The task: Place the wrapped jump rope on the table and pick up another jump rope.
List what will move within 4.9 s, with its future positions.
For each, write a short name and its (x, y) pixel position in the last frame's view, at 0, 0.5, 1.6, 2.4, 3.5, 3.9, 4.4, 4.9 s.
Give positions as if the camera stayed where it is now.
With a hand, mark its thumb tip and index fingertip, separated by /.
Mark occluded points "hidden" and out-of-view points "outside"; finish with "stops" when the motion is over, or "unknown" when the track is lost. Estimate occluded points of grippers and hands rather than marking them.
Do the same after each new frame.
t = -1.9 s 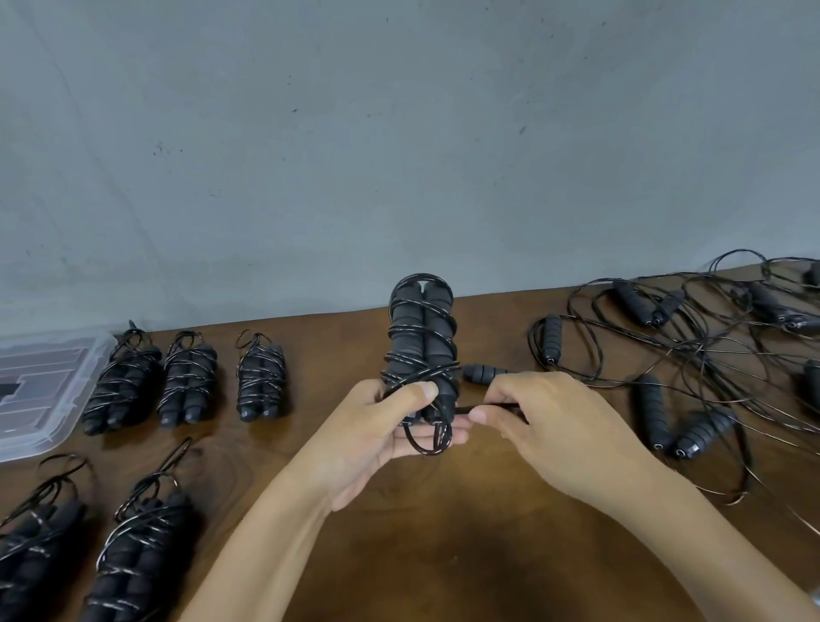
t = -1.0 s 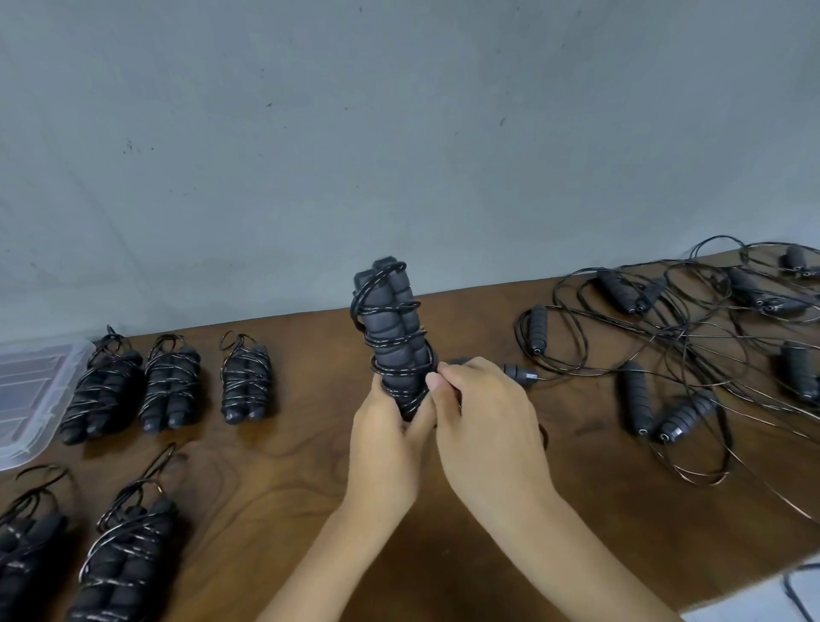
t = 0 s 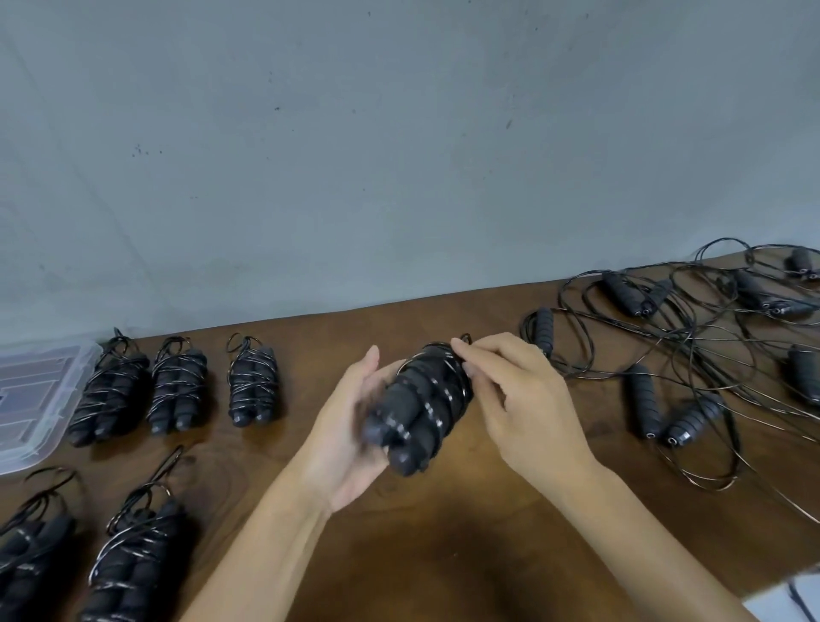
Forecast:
black jump rope with foam handles: (420, 408) (437, 464) (396, 439) (426, 454) (385, 453) (387, 472) (392, 485) (333, 500)
left hand: (392, 357)/(432, 370) (433, 357)/(460, 380) (399, 354)/(402, 374) (421, 367)/(438, 381) (419, 390)/(404, 397) (435, 438)/(405, 438) (436, 429)/(419, 435) (357, 417)/(357, 438)
right hand: (477, 371)/(460, 340) (451, 385)/(436, 370) (479, 340)/(439, 356) (488, 318)/(464, 305) (419, 364)/(400, 334) (420, 409)/(412, 412) (451, 335)/(442, 350) (411, 352)/(405, 347)

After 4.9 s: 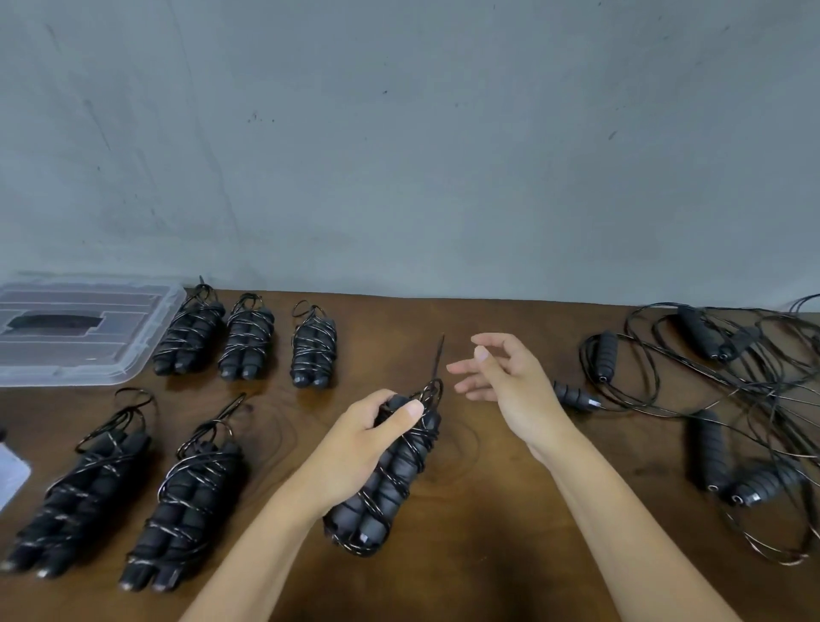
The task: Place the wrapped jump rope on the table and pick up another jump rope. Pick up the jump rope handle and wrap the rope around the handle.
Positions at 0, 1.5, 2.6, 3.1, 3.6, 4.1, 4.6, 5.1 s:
black jump rope with foam handles: (384, 475) (441, 477) stops
black jump rope with foam handles: (597, 375) (597, 375) (722, 339) outside outside outside outside outside
left hand: (421, 400)/(414, 420) (447, 395)/(439, 388) (549, 366)/(532, 388) (627, 298)/(614, 297) (765, 240)/(775, 257) (812, 241)/(797, 254) (817, 241)/(798, 254) (805, 247)/(797, 252)
right hand: (479, 348)/(472, 343) (501, 404)/(489, 402) (607, 353)/(592, 350) (675, 320)/(687, 315) (817, 295)/outside outside outside outside

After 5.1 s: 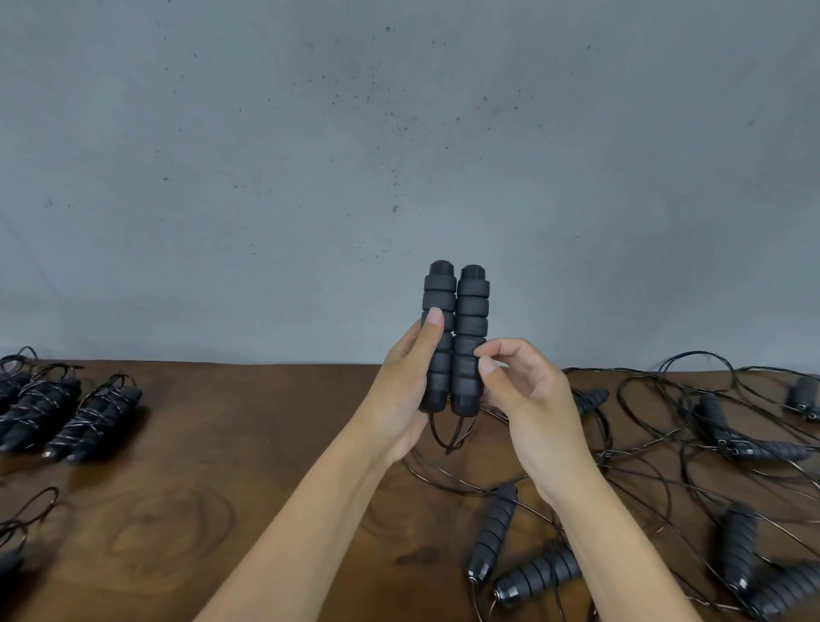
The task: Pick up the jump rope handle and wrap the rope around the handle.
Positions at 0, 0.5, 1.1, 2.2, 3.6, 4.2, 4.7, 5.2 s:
black jump rope with foam handles: (454, 340) (433, 355) (422, 362) (462, 369) (337, 322) (407, 370) (484, 418) (493, 417)
left hand: (438, 311)/(468, 316) (455, 365)/(455, 335) (446, 375)/(451, 349) (493, 390)/(506, 392) (377, 340)/(378, 354) (440, 402)/(436, 415) (501, 421)/(502, 465) (496, 476)/(482, 485)
right hand: (481, 359)/(474, 356) (459, 379)/(455, 373) (449, 392)/(445, 384) (449, 313)/(450, 318) (441, 424)/(463, 438) (440, 343)/(446, 341) (394, 365)/(398, 352) (428, 384)/(432, 388)

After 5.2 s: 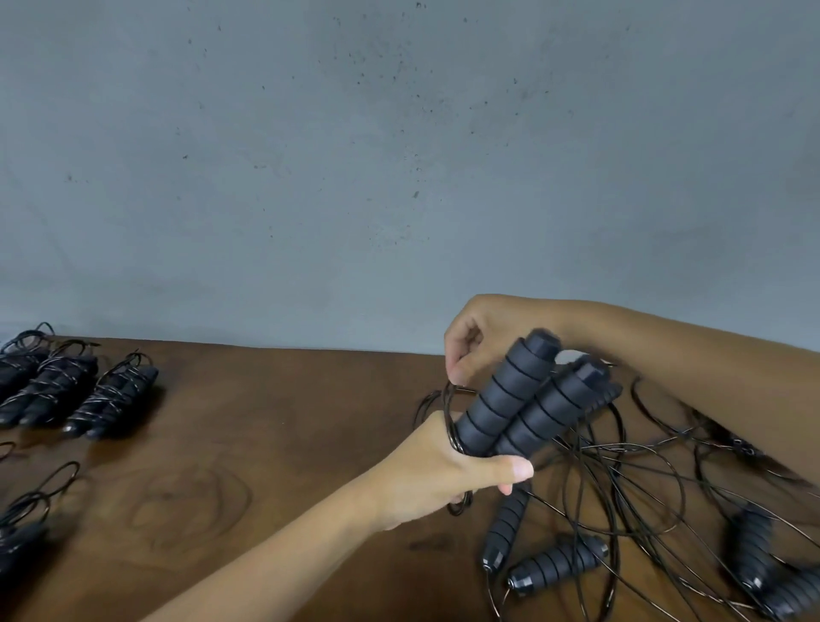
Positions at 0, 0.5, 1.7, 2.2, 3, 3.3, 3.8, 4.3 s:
black jump rope with foam handles: (525, 408) (412, 353) (419, 369) (461, 408) (486, 433) (459, 387) (439, 380) (366, 384)
left hand: (524, 468)/(507, 476) (449, 381)/(444, 391) (433, 382)/(435, 400) (468, 400)/(473, 439) (467, 463)/(463, 471) (463, 412)/(466, 424) (451, 387)/(465, 411) (380, 387)/(385, 399)
right hand: (453, 373)/(457, 377) (459, 402)/(465, 424) (457, 404)/(433, 392) (449, 374)/(448, 358) (445, 384)/(471, 384) (486, 379)/(495, 393) (460, 391)/(460, 416) (463, 416)/(447, 429)

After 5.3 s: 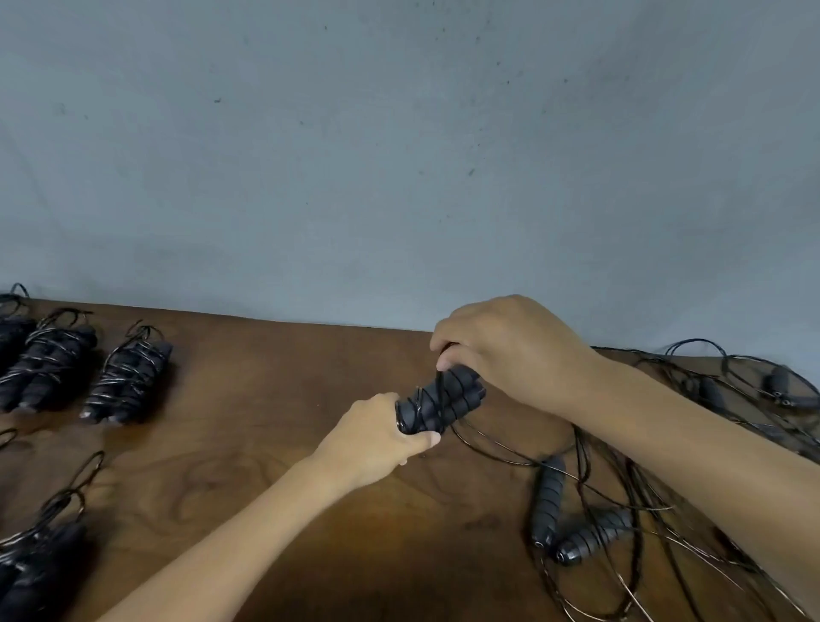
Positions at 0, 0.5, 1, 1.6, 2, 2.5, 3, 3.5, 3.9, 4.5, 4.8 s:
black jump rope with foam handles: (436, 404) (386, 424) (338, 384) (307, 395) (317, 409) (353, 434) (356, 417) (326, 386) (313, 382) (344, 404) (369, 421)
left hand: (437, 434)/(412, 431) (375, 459)/(358, 444) (344, 407)/(352, 423) (326, 401)/(333, 415) (336, 422)/(337, 434) (358, 469)/(342, 466) (349, 457)/(346, 452) (325, 398)/(338, 412) (319, 392)/(331, 411) (359, 422)/(354, 444) (371, 452)/(352, 465)
right hand: (438, 350)/(436, 350) (407, 367)/(408, 375) (382, 374)/(403, 410) (393, 385)/(378, 386) (376, 357)/(365, 356) (357, 330)/(361, 334) (371, 349)/(372, 353) (397, 344)/(399, 365) (430, 341)/(418, 337) (427, 335)/(393, 336) (452, 373)/(398, 368)

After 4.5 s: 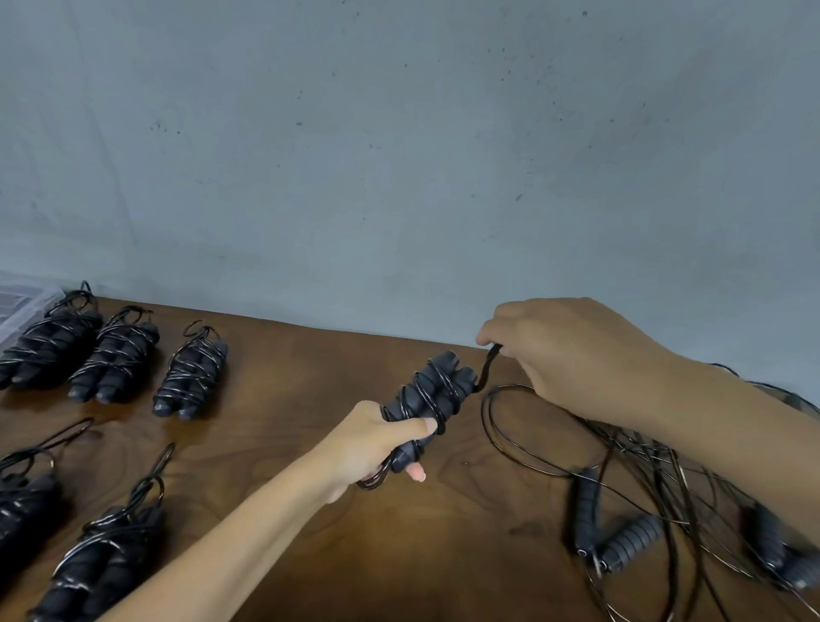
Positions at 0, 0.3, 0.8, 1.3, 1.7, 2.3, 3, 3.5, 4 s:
black jump rope with foam handles: (425, 404) (450, 420) (481, 451) (482, 445) (481, 431) (394, 349) (397, 355) (428, 364) (434, 369)
left hand: (433, 422)/(424, 443) (449, 450)/(426, 463) (462, 476)/(426, 449) (451, 454)/(437, 401) (461, 452)/(471, 390) (410, 370)/(411, 367) (420, 382)/(418, 380) (435, 408)/(447, 409) (452, 420)/(449, 393)
right hand: (514, 342)/(479, 342) (530, 378)/(485, 371) (464, 389)/(456, 389) (452, 388)/(454, 376) (467, 412)/(464, 412) (458, 392)/(455, 426) (425, 414)/(401, 426) (468, 413)/(447, 421) (465, 417)/(441, 428)

